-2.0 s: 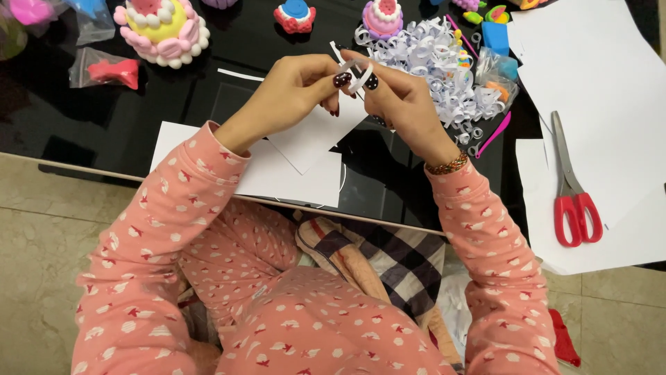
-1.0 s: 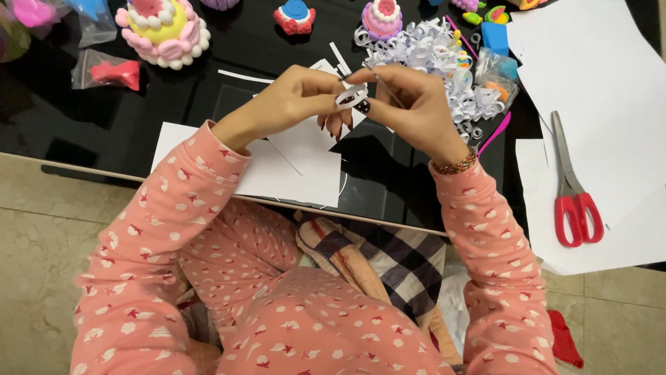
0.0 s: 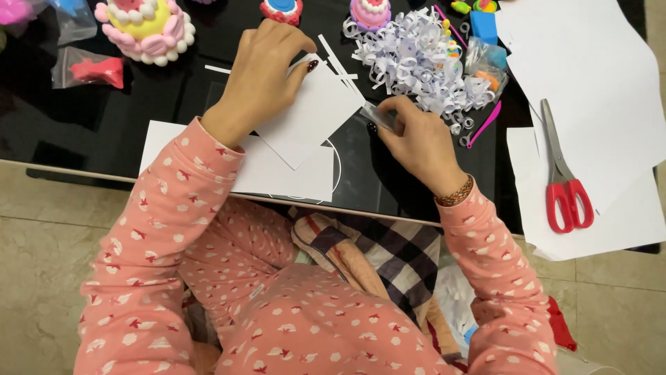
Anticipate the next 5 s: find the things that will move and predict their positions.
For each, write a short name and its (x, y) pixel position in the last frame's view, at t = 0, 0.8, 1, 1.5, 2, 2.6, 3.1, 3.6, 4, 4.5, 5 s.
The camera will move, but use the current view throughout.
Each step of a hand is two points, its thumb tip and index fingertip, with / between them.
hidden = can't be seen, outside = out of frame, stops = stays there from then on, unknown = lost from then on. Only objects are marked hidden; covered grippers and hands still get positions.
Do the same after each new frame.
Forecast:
small clear plastic ruler: (379, 117) (378, 237) (380, 236) hidden hidden (386, 46) hidden hidden hidden hidden hidden
white paper strip: (356, 93) (350, 178) (349, 174) (352, 104) (352, 75) (360, 50) (376, 40) (379, 31) (340, 33) (352, 56) (382, 46)
left hand: (306, 64)/(311, 53) (314, 67)/(324, 57) (315, 67)/(325, 58) (340, 101)/(351, 97) (326, 90)/(339, 92) (335, 79)/(339, 81) (335, 77)/(339, 81) (335, 79)/(342, 86) (319, 56)/(333, 62) (331, 73)/(335, 79) (332, 95)/(333, 99)
right hand: (384, 126)/(386, 112) (386, 211)/(384, 213) (390, 211)/(385, 210) (387, 101)/(386, 93) (376, 74)/(376, 69) (395, 48)/(367, 32) (357, 82)/(338, 62) (424, 25)/outside (383, 75)/(356, 36) (364, 72)/(345, 43) (434, 16)/outside

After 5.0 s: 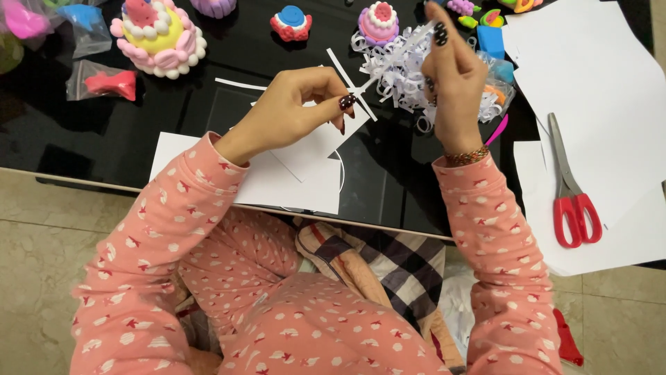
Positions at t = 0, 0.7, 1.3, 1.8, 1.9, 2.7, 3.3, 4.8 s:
small clear plastic ruler: hidden (425, 61) (458, 44) (437, 52) (429, 54) (388, 69) (445, 44) hidden
white paper strip: (390, 66) (405, 77) (347, 87) stops
white paper strip: hidden hidden hidden hidden hidden (350, 60) (380, 66) (396, 65)
left hand: (340, 110)/(341, 114) (342, 94)/(349, 99) (299, 72)/(290, 40) (272, 99)/(265, 74) (273, 94)/(264, 86) (315, 80)/(323, 72) (342, 93)/(347, 94) (356, 109)/(354, 114)
right hand: (440, 36)/(434, 7) (393, 76)/(397, 66) (454, 60)/(459, 24) (436, 66)/(433, 34) (428, 68)/(422, 35) (378, 84)/(365, 71) (422, 55)/(404, 42) (441, 51)/(436, 15)

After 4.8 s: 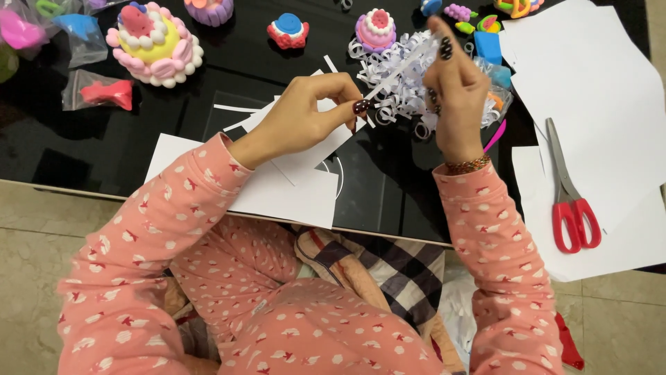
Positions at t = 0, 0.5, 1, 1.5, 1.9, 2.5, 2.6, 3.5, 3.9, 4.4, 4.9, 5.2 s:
small clear plastic ruler: hidden hidden hidden (429, 58) (407, 88) (371, 122) (366, 126) (362, 150) (361, 150) (365, 174) (383, 230) (390, 239)
white paper strip: (352, 90) (352, 90) (352, 90) (352, 90) (352, 90) (352, 90) (352, 90) hidden hidden hidden (360, 109) hidden
white paper strip: (399, 69) (351, 68) (377, 79) (364, 89) (383, 105) hidden hidden hidden hidden hidden hidden hidden
white paper strip: (333, 67) (333, 67) (333, 67) (333, 67) (333, 67) (333, 67) (352, 89) (360, 106) (341, 91) (357, 122) (366, 175) (360, 187)
left hand: (359, 112)/(358, 116) (350, 83)/(352, 83) (356, 102)/(356, 107) (353, 97)/(355, 104) (360, 111)/(362, 117) (310, 171)/(311, 128) (300, 175)/(303, 133) (350, 87)/(352, 75) (417, 80)/(420, 58) (333, 113)/(348, 102) (351, 95)/(350, 94) (429, 57)/(426, 56)
right hand: (442, 56)/(437, 22) (398, 88)/(380, 56) (397, 87)/(389, 52) (412, 85)/(404, 43) (378, 102)/(380, 91) (406, 101)/(396, 80) (385, 131)/(370, 109) (372, 153)/(365, 123) (370, 154)/(365, 119) (372, 178)/(370, 144) (397, 216)/(387, 199) (398, 218)/(389, 210)

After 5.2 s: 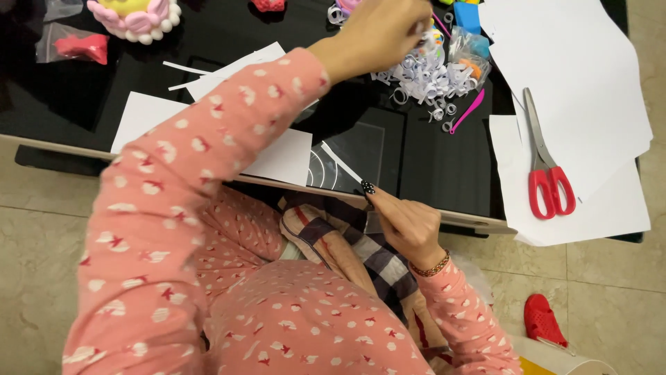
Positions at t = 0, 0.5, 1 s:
small clear plastic ruler: (373, 221) (385, 223) (396, 225)
white paper strip: (343, 166) (347, 172) (358, 188)
left hand: (419, 33)/(417, 32) (413, 91)/(433, 36) (357, 189)/(369, 164)

